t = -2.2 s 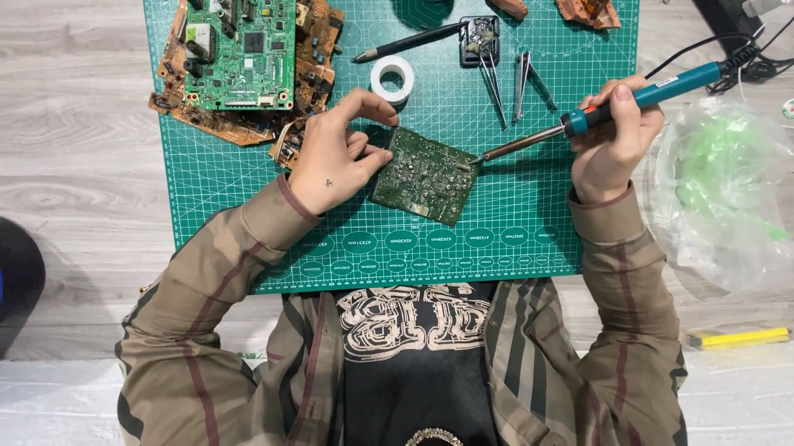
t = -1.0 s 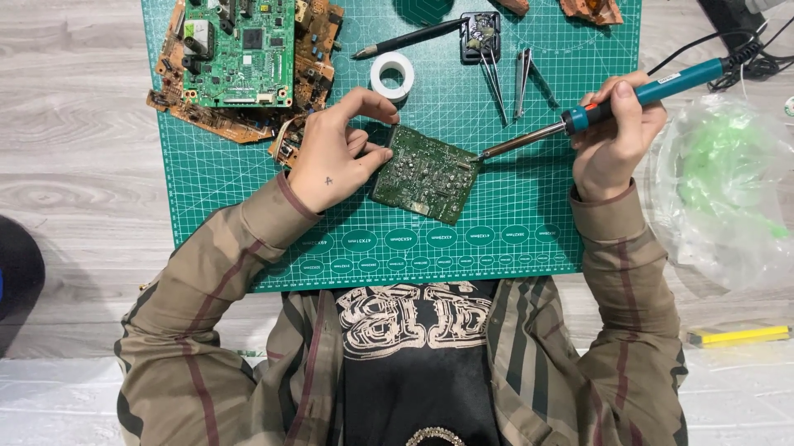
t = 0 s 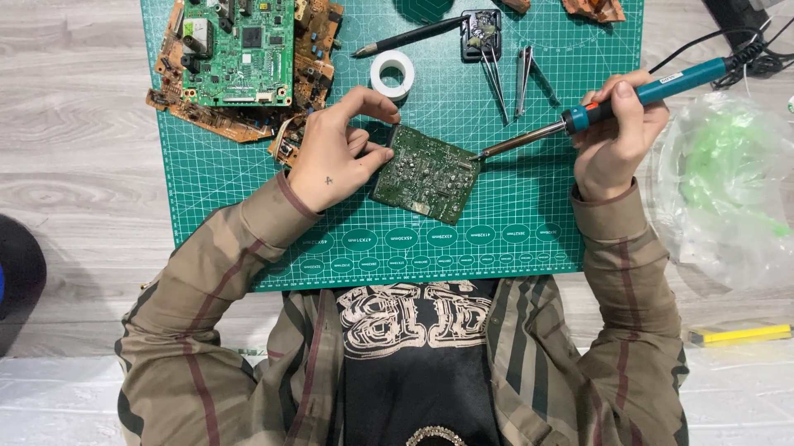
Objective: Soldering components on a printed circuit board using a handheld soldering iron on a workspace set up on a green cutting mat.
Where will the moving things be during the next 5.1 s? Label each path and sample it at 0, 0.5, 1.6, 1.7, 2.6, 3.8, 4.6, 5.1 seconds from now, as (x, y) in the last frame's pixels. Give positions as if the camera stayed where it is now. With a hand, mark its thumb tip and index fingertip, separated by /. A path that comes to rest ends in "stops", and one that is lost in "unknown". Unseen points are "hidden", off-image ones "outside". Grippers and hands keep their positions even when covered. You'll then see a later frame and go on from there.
teal soldering iron: (600, 111) (588, 112) (586, 114) (586, 113) (588, 112) (592, 112) (592, 137) (585, 141)
right hand: (622, 87)/(613, 97) (610, 88)/(599, 94) (605, 91)/(596, 97) (605, 90)/(596, 96) (607, 89)/(598, 96) (613, 89)/(601, 97) (603, 119)/(596, 122) (596, 127)/(591, 126)

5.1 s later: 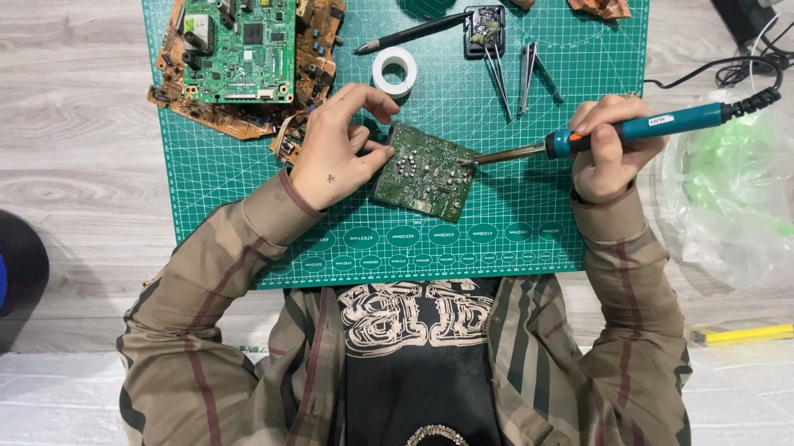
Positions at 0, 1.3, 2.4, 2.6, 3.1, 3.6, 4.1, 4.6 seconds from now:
teal soldering iron: (588, 139) (583, 139) (584, 140) (583, 141) (580, 142) (581, 140) (580, 140) (602, 128)
left hand: (381, 149)/(393, 116) (380, 150)/(394, 118) (378, 149)/(392, 119) (377, 149)/(393, 118) (378, 150)/(392, 120) (378, 149)/(392, 119) (377, 149)/(393, 119) (376, 139)/(381, 86)
right hand: (599, 126)/(594, 124) (593, 128)/(584, 129) (595, 127)/(584, 130) (593, 128)/(584, 129) (590, 129)/(582, 130) (590, 127)/(582, 129) (591, 126)/(581, 127) (626, 109)/(613, 114)

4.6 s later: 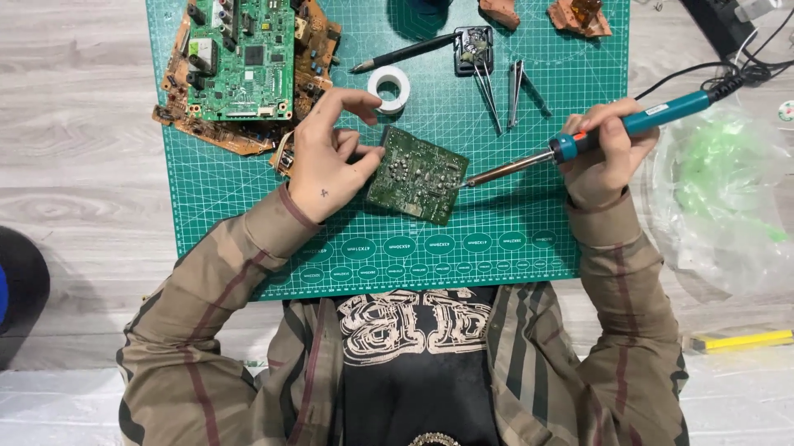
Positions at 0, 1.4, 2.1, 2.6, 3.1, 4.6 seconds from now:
teal soldering iron: (587, 139) (545, 156) (535, 162) stops
right hand: (609, 121)/(597, 126) (546, 157)/(542, 148) (533, 164)/(530, 154) stops

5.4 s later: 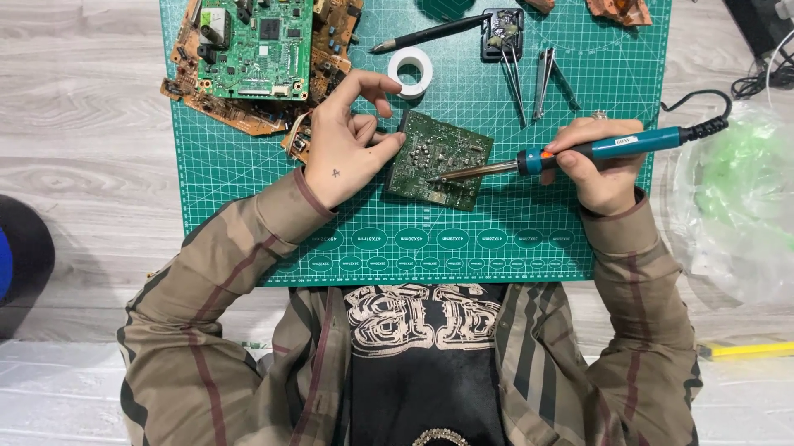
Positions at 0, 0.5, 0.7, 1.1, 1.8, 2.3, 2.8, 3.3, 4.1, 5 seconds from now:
teal soldering iron: (560, 155) (560, 156) (558, 156) (556, 155) (555, 152) (556, 152) (556, 153) (553, 152) (597, 132) (566, 144)
small dark green circuit board: (438, 160) (438, 160) (438, 159) (436, 161) (437, 163) (436, 164) (436, 163) (436, 163) (434, 163) (423, 185)
left hand: (395, 140)/(397, 89) (397, 139)/(398, 89) (396, 140)/(396, 88) (394, 140)/(396, 89) (393, 133)/(398, 87) (392, 136)/(399, 89) (392, 133)/(399, 87) (392, 132)/(399, 87) (391, 134)/(402, 91) (380, 163)/(390, 120)
right hand: (557, 159)/(554, 149) (557, 159)/(556, 149) (555, 160)/(555, 148) (554, 158)/(552, 148) (556, 151)/(546, 151) (559, 147)/(547, 149) (557, 148)/(546, 148) (554, 149)/(544, 148) (619, 100)/(601, 119) (574, 113)/(560, 138)

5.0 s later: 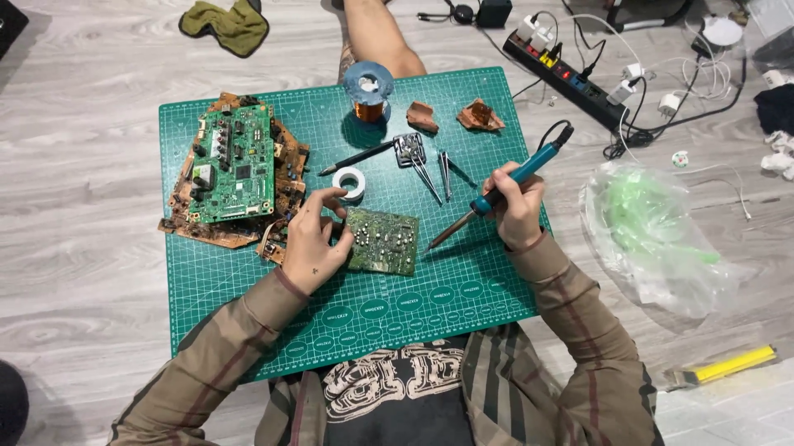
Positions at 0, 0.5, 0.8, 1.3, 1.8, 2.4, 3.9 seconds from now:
teal soldering iron: (499, 192) (529, 169) (530, 170) (524, 174) (522, 175) (522, 175) (517, 191)
small dark green circuit board: (381, 242) (391, 218) (395, 214) stops
left hand: (342, 228)/(344, 192) (348, 197)/(354, 169) (350, 190)/(357, 165) (352, 186)/(355, 164) (353, 186)/(357, 168) (351, 186)/(359, 171) (353, 189)/(348, 171)
right hand: (499, 166)/(494, 188) (535, 135)/(528, 158) (537, 139)/(530, 160) (529, 147)/(522, 165) (527, 148)/(520, 166) (527, 149)/(522, 167) (518, 174)/(521, 179)

